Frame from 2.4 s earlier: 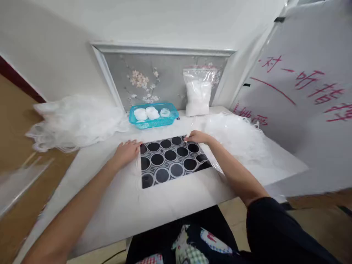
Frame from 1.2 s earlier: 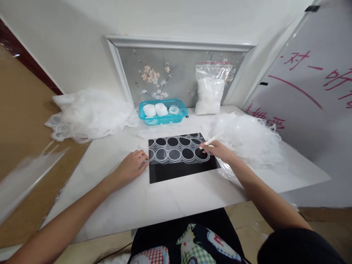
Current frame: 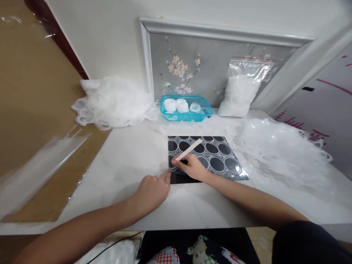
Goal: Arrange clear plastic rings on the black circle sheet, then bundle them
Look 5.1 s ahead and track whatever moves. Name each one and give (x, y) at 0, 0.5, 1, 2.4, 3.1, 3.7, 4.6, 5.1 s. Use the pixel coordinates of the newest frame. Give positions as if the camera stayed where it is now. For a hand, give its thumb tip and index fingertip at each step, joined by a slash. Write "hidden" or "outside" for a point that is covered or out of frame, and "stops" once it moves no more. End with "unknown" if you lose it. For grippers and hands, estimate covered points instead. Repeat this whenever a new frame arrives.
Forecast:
long flat whitish tweezers: (188, 150) (187, 153) (189, 153) (208, 162) (205, 170) (231, 131) (221, 162) (218, 182)
bunch of clear plastic rings: hidden hidden hidden (183, 162) (184, 162) (190, 161) (199, 159) (200, 161)
left hand: (161, 182)/(169, 171) (161, 183)/(169, 172) (160, 184)/(170, 172) (179, 188)/(180, 183) (179, 187)/(180, 182) (176, 185)/(180, 177) (192, 183)/(193, 180) (191, 182)/(193, 179)
right hand: (173, 161)/(171, 164) (173, 162)/(171, 165) (173, 163)/(172, 165) (189, 167)/(187, 168) (189, 170)/(184, 170) (209, 127)/(205, 130) (203, 165)/(199, 165) (201, 171)/(194, 172)

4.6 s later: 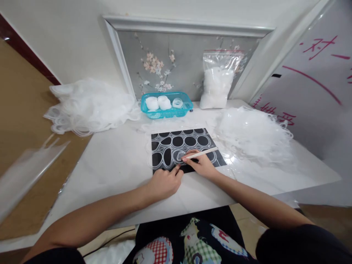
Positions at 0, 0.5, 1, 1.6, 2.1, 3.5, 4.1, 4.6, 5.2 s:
long flat whitish tweezers: (200, 154) (199, 174) (256, 108) (224, 168) (227, 153) (220, 122) (213, 121) (214, 116) (197, 122)
left hand: (176, 178)/(177, 175) (175, 177)/(177, 174) (168, 173)/(174, 172) (151, 172)/(150, 173) (156, 178)/(156, 178) (149, 143)/(146, 143) (151, 140)/(151, 136) (150, 138)/(149, 130) (151, 144)/(153, 142)
right hand: (184, 159)/(182, 160) (184, 166)/(178, 167) (235, 109)/(234, 110) (206, 160)/(199, 156) (212, 148)/(207, 147) (203, 122)/(200, 124) (198, 123)/(194, 125) (198, 118)/(195, 122) (185, 124)/(183, 124)

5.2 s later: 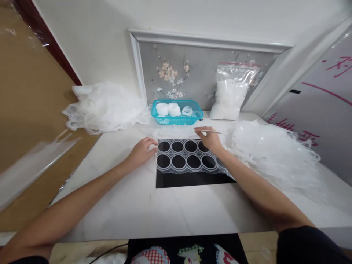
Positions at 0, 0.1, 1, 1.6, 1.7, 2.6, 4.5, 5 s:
long flat whitish tweezers: (207, 131) (198, 134) (176, 150) (209, 131) (218, 143) (226, 139) (208, 151) (206, 152)
left hand: (158, 149)/(159, 147) (159, 154)/(162, 152) (159, 165)/(164, 159) (164, 161)/(167, 150) (178, 160)/(178, 147) (214, 240)/(203, 222) unknown
right hand: (195, 132)/(192, 132) (185, 136)/(183, 137) (164, 154)/(161, 157) (192, 133)/(190, 137) (198, 145)/(196, 149) (207, 141)/(202, 145) (196, 156)/(193, 158) (194, 155)/(192, 158)

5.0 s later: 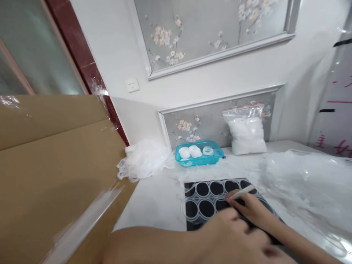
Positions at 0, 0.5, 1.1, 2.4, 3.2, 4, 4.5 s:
long flat whitish tweezers: (241, 193) (240, 187) (240, 188) (221, 187) (218, 218) (250, 165) (282, 211)
left hand: outside (185, 213)/(185, 211) (189, 218)/(186, 225) (200, 211)/(203, 205) (201, 221)/(206, 214) (205, 184)/(208, 176) (192, 175)/(192, 170)
right hand: (228, 197)/(226, 201) (228, 190)/(230, 197) (226, 192)/(227, 195) (206, 196)/(207, 200) (209, 207)/(204, 207) (241, 161)/(235, 162) (253, 205)/(245, 205)

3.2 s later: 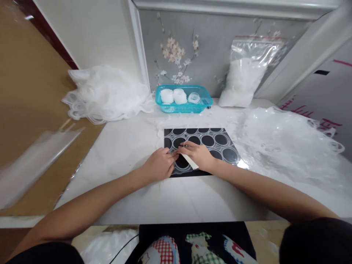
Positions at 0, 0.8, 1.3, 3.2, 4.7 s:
long flat whitish tweezers: (189, 160) (239, 115) (243, 154) (251, 106) (214, 146)
left hand: (173, 163)/(178, 157) (184, 133)/(187, 125) (168, 124)/(169, 118) (186, 161)/(193, 153) (200, 158)/(206, 150)
right hand: (182, 152)/(178, 152) (233, 109)/(223, 112) (222, 150)/(214, 149) (222, 114)/(215, 114) (216, 137)/(209, 134)

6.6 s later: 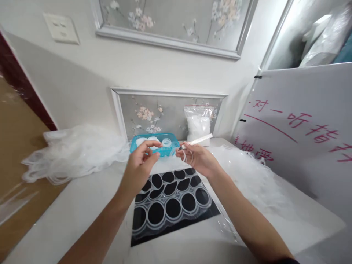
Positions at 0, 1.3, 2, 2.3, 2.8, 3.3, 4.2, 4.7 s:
long flat whitish tweezers: (196, 142) (180, 155) (173, 191) (162, 206) (164, 207) (180, 200) (213, 185) (183, 203)
bunch of clear plastic rings: (187, 156) (164, 166) (163, 204) (158, 218) (159, 216) (172, 206) (197, 187) (178, 212)
left hand: (159, 154)/(161, 148) (171, 172)/(170, 164) (141, 246)/(140, 243) (143, 260)/(139, 255) outside/(138, 259) (143, 254)/(141, 248) (164, 261)/(159, 244) (165, 261)/(160, 244)
right hand: (184, 143)/(180, 146) (167, 154)/(156, 158) (149, 203)/(146, 202) (144, 222)/(142, 224) (146, 224)/(144, 229) unknown

